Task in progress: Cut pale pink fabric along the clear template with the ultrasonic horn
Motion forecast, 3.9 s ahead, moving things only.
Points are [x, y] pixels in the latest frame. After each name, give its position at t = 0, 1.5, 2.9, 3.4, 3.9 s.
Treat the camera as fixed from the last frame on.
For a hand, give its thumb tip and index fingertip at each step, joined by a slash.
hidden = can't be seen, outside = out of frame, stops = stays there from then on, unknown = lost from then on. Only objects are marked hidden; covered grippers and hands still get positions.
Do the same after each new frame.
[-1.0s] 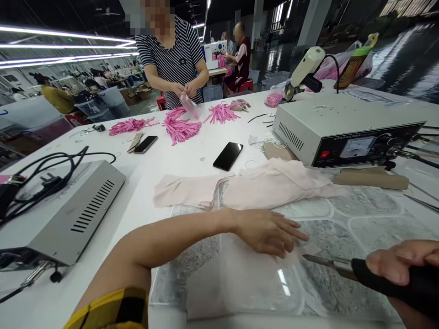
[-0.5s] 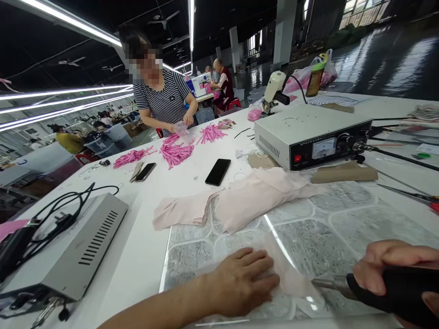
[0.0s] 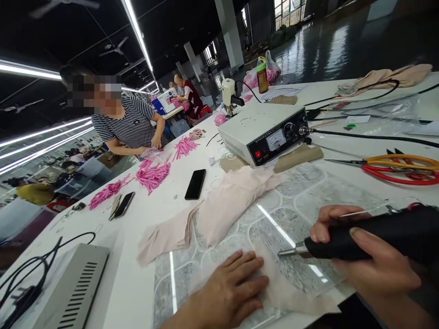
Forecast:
black ultrasonic cutter with metal tip: [357, 241] [313, 239] hidden hidden hidden
sheer pale pink fabric piece: [272, 289] [262, 289] stops
left hand: [264, 308]/[268, 282] [254, 282]/[253, 280] [256, 283]/[255, 278] [256, 284]/[256, 279] [254, 281]/[257, 276]
right hand: [350, 227]/[343, 221] [323, 230]/[308, 219] unknown

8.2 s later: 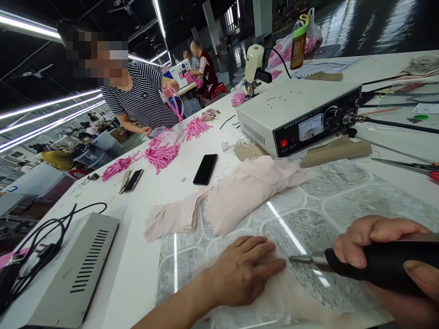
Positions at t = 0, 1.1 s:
black ultrasonic cutter with metal tip: [370, 262] [397, 280]
left hand: [266, 278]/[284, 265] [280, 299]/[284, 274]
right hand: [392, 250]/[374, 238] [421, 277]/[395, 253]

